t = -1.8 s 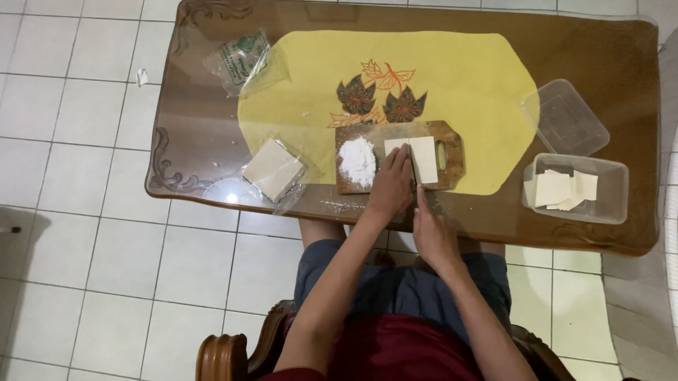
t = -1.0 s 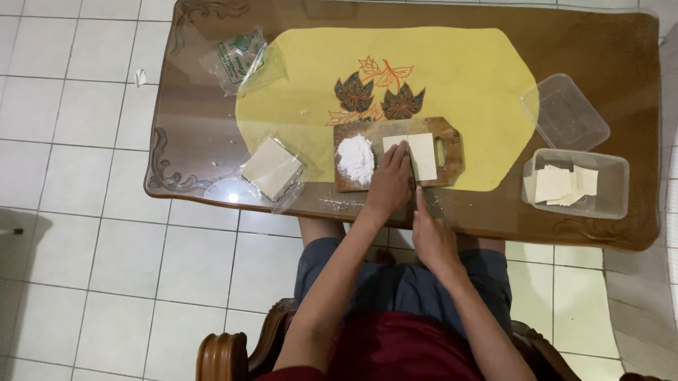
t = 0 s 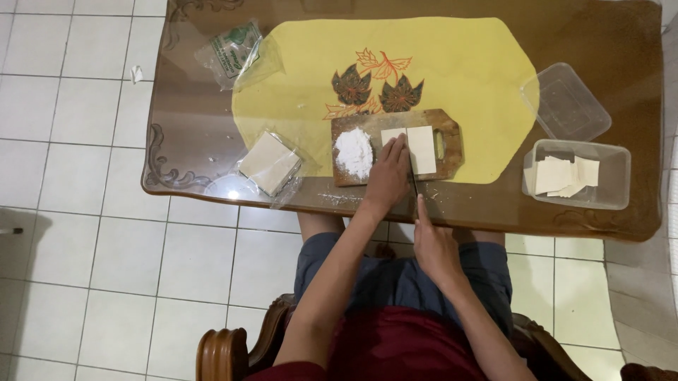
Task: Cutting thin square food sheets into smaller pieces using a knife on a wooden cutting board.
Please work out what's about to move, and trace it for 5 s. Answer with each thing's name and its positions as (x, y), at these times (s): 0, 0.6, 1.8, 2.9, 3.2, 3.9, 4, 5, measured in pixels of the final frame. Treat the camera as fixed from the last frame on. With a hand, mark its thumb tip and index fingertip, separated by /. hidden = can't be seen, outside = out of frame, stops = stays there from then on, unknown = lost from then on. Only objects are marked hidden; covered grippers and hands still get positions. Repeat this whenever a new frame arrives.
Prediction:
kitchen knife: (415, 185) (417, 204) (447, 191) (445, 186) (445, 185) (438, 181) (436, 179) (436, 173)
thin pale dough sheets (small batch): (411, 149) (412, 149) (410, 157) (420, 158) (421, 160) (410, 167) (411, 167) (412, 159)
left hand: (406, 183)/(408, 149) (410, 174)/(410, 149) (392, 145)/(399, 125) (411, 141)/(426, 131) (422, 144)/(426, 128) (401, 171)/(395, 153) stops
right hand: (418, 225)/(421, 199) (421, 248)/(423, 219) (453, 236)/(454, 208) (450, 230)/(451, 204) (450, 230)/(451, 203) (441, 222)/(443, 196) (439, 221)/(441, 195) (437, 208)/(438, 180)

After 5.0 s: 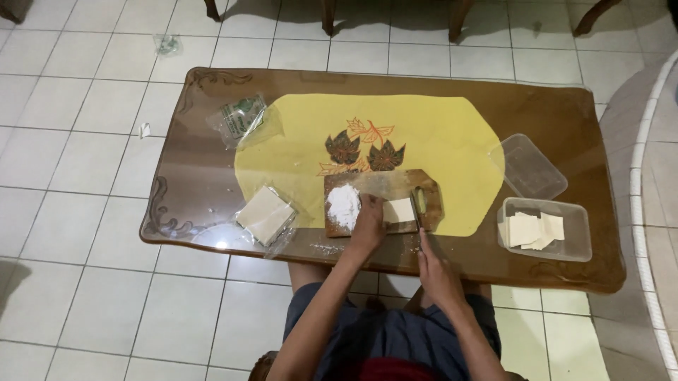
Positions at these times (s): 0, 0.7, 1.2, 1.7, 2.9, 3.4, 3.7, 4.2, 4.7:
kitchen knife: (418, 223) (418, 223) (418, 221) (396, 223) (395, 221) (395, 219) (394, 217) (393, 212) (395, 221)
left hand: (389, 224)/(384, 203) (394, 233)/(393, 216) (403, 241)/(395, 215) (397, 241)/(392, 215) (392, 242)/(391, 219) stops
right hand: (421, 256)/(421, 230) (421, 257)/(421, 232) (420, 254)/(421, 229) (398, 258)/(398, 233) (398, 264)/(398, 232) (398, 264)/(397, 231) (398, 258)/(397, 228) (396, 247)/(396, 219) (396, 258)/(398, 233)

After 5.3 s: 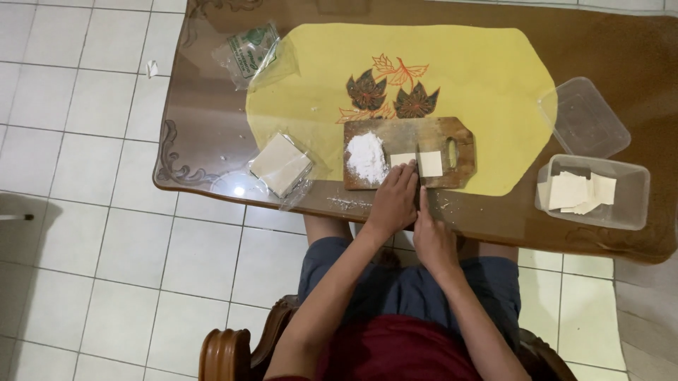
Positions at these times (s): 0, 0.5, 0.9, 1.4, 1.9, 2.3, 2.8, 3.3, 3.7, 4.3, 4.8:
kitchen knife: (421, 180) (421, 180) (421, 181) (422, 194) (438, 206) (449, 194) stops
thin pale dough sheets (small batch): (418, 164) (419, 164) (419, 164) (420, 164) (424, 163) (424, 165) (425, 167) (427, 168) (429, 166) (433, 167) (435, 170)
left hand: (409, 200)/(417, 175) (409, 199)/(416, 173) (409, 202)/(416, 173) (410, 203)/(416, 174) (408, 180)/(412, 156) (400, 171)/(407, 154) (399, 167)/(407, 151) (420, 160)/(429, 153) (421, 178)/(424, 146) (431, 184)/(428, 152) (430, 187)/(434, 160)
right hand: (418, 218)/(422, 190) (419, 218)/(423, 190) (418, 220)/(423, 191) (421, 234)/(425, 204) (437, 250)/(442, 219) (447, 239)/(453, 208) (447, 236)/(453, 208) (448, 236)/(453, 207) (451, 235)/(455, 207) (450, 233)/(455, 204) (450, 227)/(454, 199)

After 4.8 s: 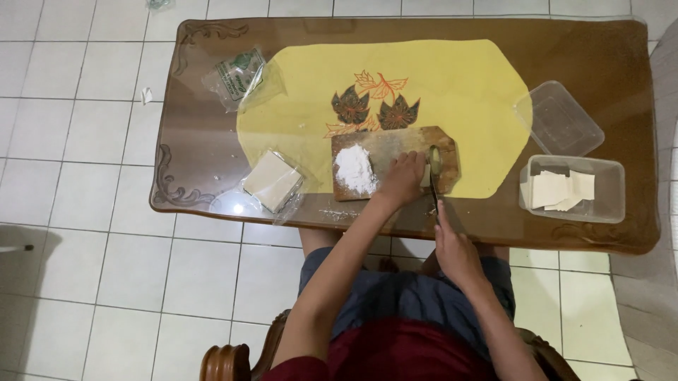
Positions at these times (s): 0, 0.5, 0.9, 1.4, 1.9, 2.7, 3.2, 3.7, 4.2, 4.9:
kitchen knife: (435, 193) (435, 194) (435, 193) (433, 193) (427, 193) (427, 194) (437, 173) (464, 145) (626, 162) (653, 203)
thin pale dough sheets (small batch): (423, 176) (426, 180) (425, 182) (419, 178) (416, 177) (411, 170) (405, 174) (425, 173) (556, 170) (545, 186)
left hand: (419, 193)/(421, 166) (414, 193)/(428, 171) (410, 188)/(425, 173) (414, 185)/(420, 163) (413, 182)/(419, 165) (416, 167)/(419, 167) (402, 160)/(405, 156) (406, 163)/(408, 159) stops
right hand: (438, 230)/(440, 203) (438, 229)/(440, 203) (439, 225)/(440, 200) (438, 226)/(437, 201) (432, 229)/(431, 202) (435, 226)/(435, 199) (430, 197)/(435, 189) (434, 178)/(456, 165) (565, 179)/(589, 176) (610, 192)/(626, 211)

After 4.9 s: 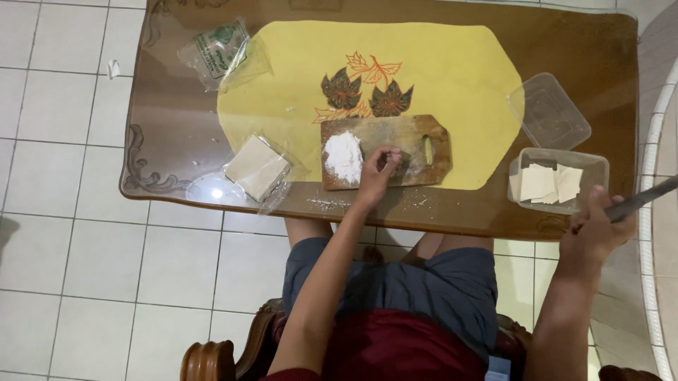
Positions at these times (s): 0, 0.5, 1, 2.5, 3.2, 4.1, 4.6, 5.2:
kitchen knife: (639, 200) (549, 179) (410, 163) stops
left hand: (398, 156)/(400, 153) (398, 156)/(400, 153) (374, 142)/(375, 137) (297, 184)/(285, 162) (277, 178)/(277, 168) (273, 180)/(272, 175) (272, 176)/(272, 170) (276, 177)/(280, 158)
right hand: (598, 188)/(613, 207) (531, 192)/(527, 188) (413, 192)/(412, 162) (411, 198)/(409, 169) stops

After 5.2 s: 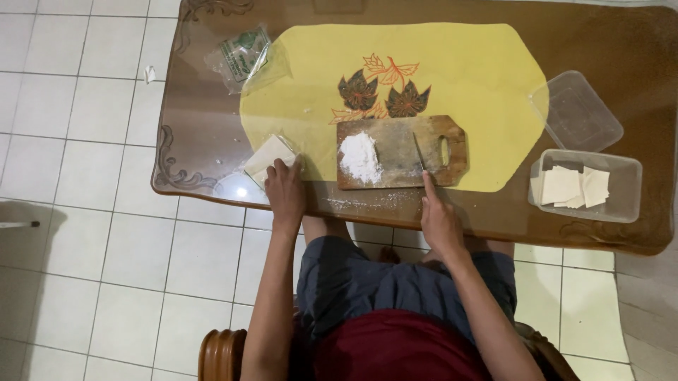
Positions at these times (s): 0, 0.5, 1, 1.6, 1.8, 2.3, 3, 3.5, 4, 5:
left hand: (294, 179)/(298, 160) (297, 180)/(296, 158) (297, 178)/(299, 158) (297, 179)/(298, 162) (297, 180)/(301, 163) (297, 178)/(298, 163) (299, 167)/(298, 160) (300, 166)/(297, 163) (300, 160)/(297, 157) (288, 165)/(291, 157)

